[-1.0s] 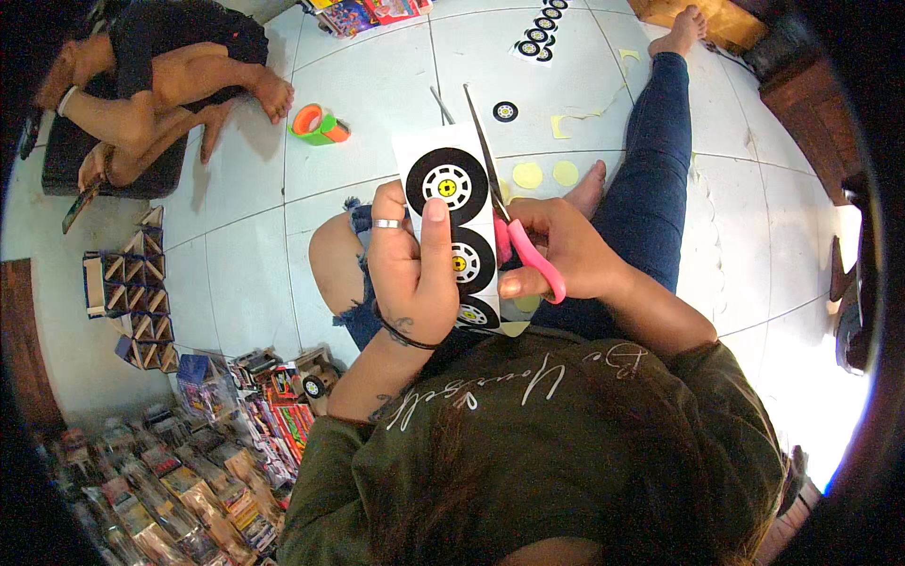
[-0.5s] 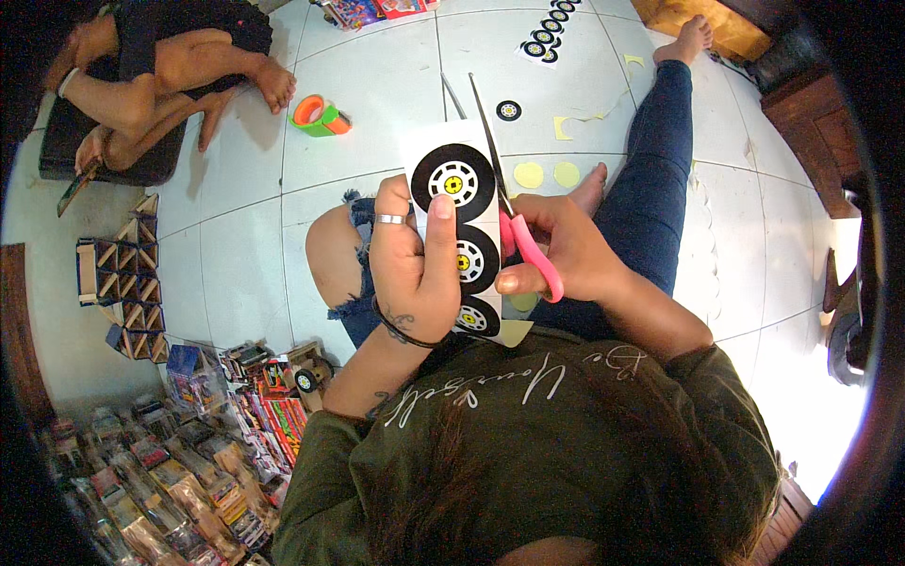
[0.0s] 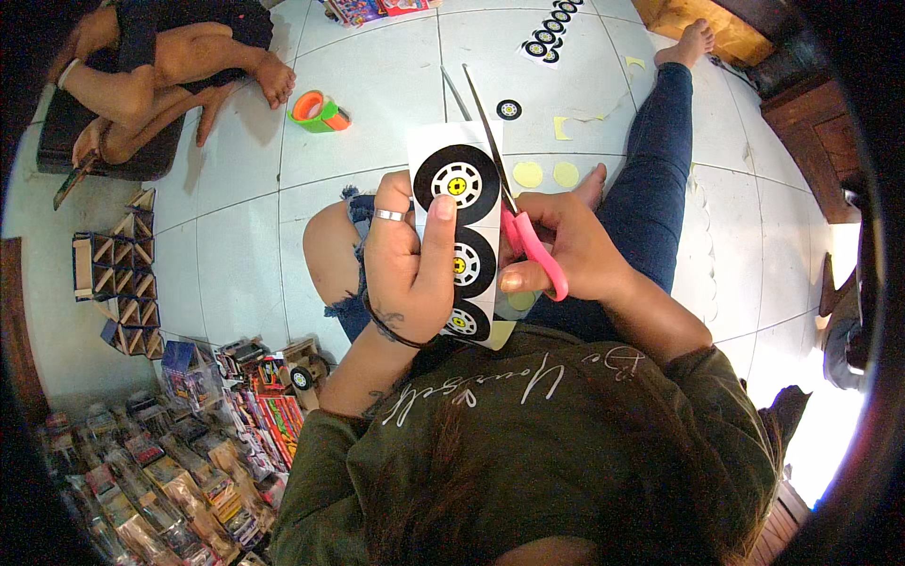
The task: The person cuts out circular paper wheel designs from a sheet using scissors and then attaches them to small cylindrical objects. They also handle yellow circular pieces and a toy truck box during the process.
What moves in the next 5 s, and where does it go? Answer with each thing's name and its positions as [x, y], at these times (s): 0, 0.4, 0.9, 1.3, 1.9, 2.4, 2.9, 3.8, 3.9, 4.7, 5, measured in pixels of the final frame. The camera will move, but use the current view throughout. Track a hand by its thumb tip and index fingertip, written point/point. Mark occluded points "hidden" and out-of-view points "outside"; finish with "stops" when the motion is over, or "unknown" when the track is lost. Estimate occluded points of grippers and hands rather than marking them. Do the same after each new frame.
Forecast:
pink-handled scissors: [511, 209] [512, 209] [513, 209] [515, 211] [519, 209] [522, 210] [530, 204] [539, 200] [539, 200] [532, 212] [520, 217]
paper strip with three printed wheels: [458, 238] [451, 242] [445, 248] [440, 258] [433, 266] [425, 279] [426, 279] [424, 270] [424, 270] [450, 190] [448, 166]
left hand: [444, 201]/[444, 180] [439, 199]/[444, 180] [440, 200]/[445, 186] [440, 206]/[441, 195] [440, 216]/[442, 201] [438, 228]/[433, 205] [449, 226]/[435, 216] [465, 230]/[416, 236] [465, 228]/[412, 235] [498, 274]/[473, 295] [426, 193]/[467, 209]
right hand: [490, 286]/[513, 256] [499, 292]/[524, 259] [504, 293]/[527, 258] [512, 293]/[537, 260] [525, 289]/[565, 255] [538, 286]/[579, 245] [554, 276]/[592, 232] [573, 272]/[604, 221] [574, 271]/[605, 220] [539, 263]/[557, 258] [518, 271]/[540, 263]

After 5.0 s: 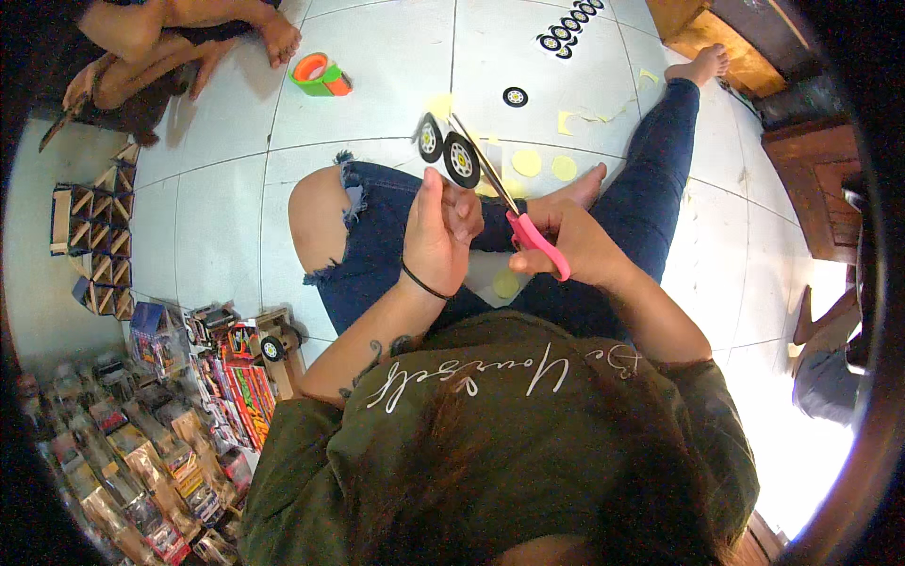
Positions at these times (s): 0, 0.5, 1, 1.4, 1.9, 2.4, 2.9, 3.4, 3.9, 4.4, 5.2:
pink-handled scissors: [512, 208] [517, 206] [511, 213] [506, 218] [514, 218] [518, 219] [522, 227] [520, 222] [522, 220] [527, 216] [535, 211]
paper strip with three printed wheels: [444, 146] [414, 138] [412, 156] [399, 161] [407, 158] [417, 162] [420, 154] [431, 157] [441, 158] [452, 159] [473, 165]
left hand: [417, 171]/[458, 193] [466, 191]/[464, 185] [467, 180]/[475, 191] [463, 190]/[467, 196] [470, 191]/[468, 219] [479, 203]/[477, 213] [474, 199]/[473, 210] [479, 206]/[484, 211] [484, 212]/[488, 213] [491, 216]/[492, 217] [501, 224]/[495, 226]
right hand: [505, 264]/[527, 258] [506, 262]/[524, 253] [498, 283]/[509, 261] [490, 288]/[505, 265] [504, 288]/[524, 267] [514, 291]/[536, 266] [521, 299]/[544, 280] [516, 291]/[535, 270] [521, 292]/[543, 267] [531, 288]/[565, 260] [557, 280]/[563, 249]

